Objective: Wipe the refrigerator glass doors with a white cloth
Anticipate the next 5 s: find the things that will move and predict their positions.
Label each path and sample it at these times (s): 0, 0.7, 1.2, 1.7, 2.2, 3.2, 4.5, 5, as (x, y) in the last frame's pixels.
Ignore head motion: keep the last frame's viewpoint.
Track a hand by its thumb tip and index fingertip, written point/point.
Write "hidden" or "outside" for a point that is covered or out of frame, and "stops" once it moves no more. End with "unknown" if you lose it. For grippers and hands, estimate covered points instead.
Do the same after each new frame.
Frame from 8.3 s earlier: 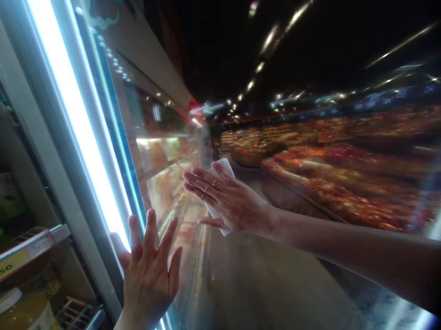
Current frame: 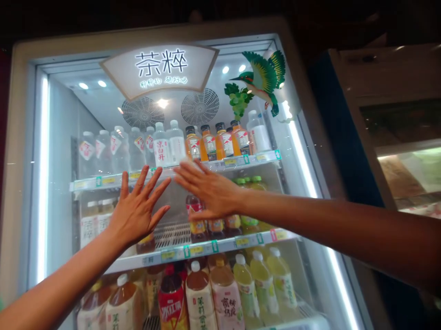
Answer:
left hand: (170, 208)/(171, 178) (102, 218)/(90, 183) (119, 221)/(107, 187) (231, 212)/(228, 175) (265, 203)/(267, 169) (173, 238)/(169, 211) (139, 272)/(129, 248) (214, 267)/(216, 243)
right hand: (189, 215)/(175, 172) (114, 205)/(110, 163) (138, 236)/(121, 201) (230, 214)/(217, 177) (274, 215)/(264, 170) (191, 229)/(202, 187) (143, 288)/(163, 235) (221, 284)/(234, 237)

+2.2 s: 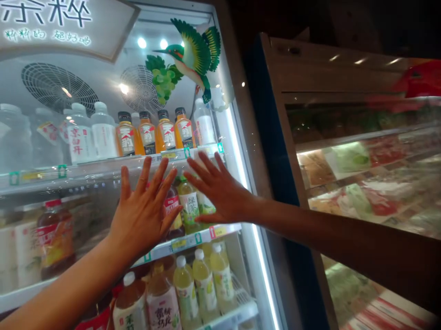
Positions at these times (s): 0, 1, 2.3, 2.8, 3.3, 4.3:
left hand: (181, 207)/(176, 168) (64, 264)/(45, 231) (4, 323)/outside (119, 293)/(108, 267) (174, 279)/(174, 253) (119, 295)/(106, 270)
right hand: (194, 219)/(183, 168) (89, 248)/(101, 193) outside/(47, 263) (133, 309)/(152, 249) (194, 263)/(212, 218) (187, 263)/(199, 214)

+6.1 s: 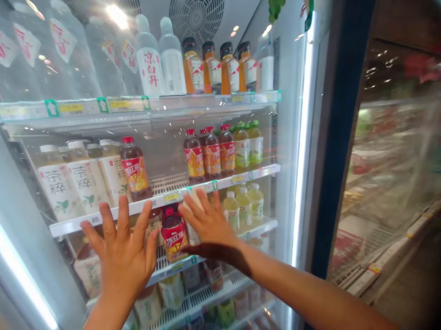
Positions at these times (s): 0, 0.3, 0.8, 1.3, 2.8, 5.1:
white cloth: (197, 202) hidden hidden hidden hidden (263, 295)
left hand: (156, 230)/(151, 205) (205, 226)/(206, 201) (257, 212)/(269, 188) (279, 217)/(289, 195) (157, 261)/(157, 242) outside/(241, 317)
right hand: (179, 252)/(179, 208) (207, 236)/(215, 197) (254, 229)/(259, 195) (283, 218)/(295, 190) (198, 283)/(181, 255) (245, 317)/(255, 297)

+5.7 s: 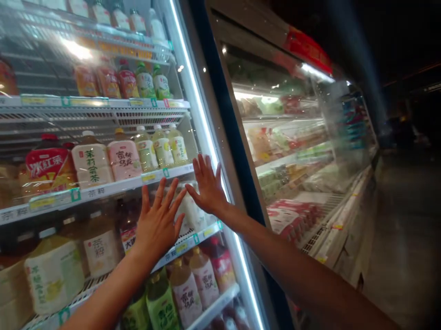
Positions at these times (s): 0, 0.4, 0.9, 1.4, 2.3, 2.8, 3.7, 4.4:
left hand: (185, 214)/(186, 188) (193, 220)/(191, 196) (171, 259)/(173, 233) (105, 287)/(100, 259) outside outside (116, 248)/(117, 217) (100, 307)/(93, 281)
right hand: (185, 188)/(197, 160) (196, 209)/(204, 180) (175, 241)/(180, 208) (125, 262)/(131, 224) outside outside (155, 262)/(137, 226) (115, 318)/(122, 274)

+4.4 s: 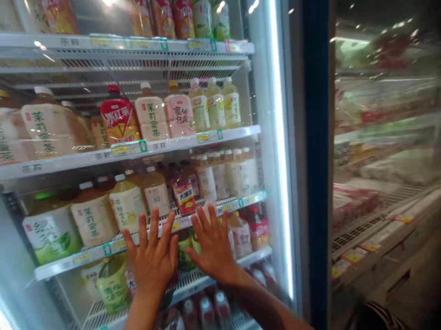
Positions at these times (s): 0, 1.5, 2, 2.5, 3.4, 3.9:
left hand: (172, 236)/(172, 216) (168, 272)/(152, 257) unknown
right hand: (183, 246)/(192, 216) (223, 250)/(242, 226) (228, 213)/(241, 190) (214, 244)/(220, 208) (176, 268)/(160, 231) (114, 275)/(94, 235)

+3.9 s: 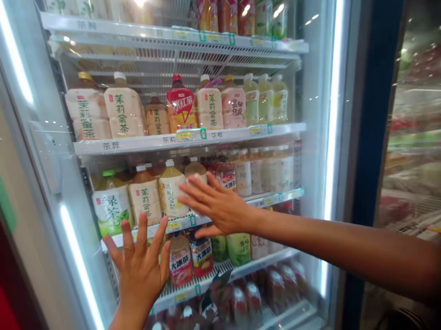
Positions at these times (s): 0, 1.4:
right hand: (193, 244)/(175, 205) (247, 259)/(237, 226)

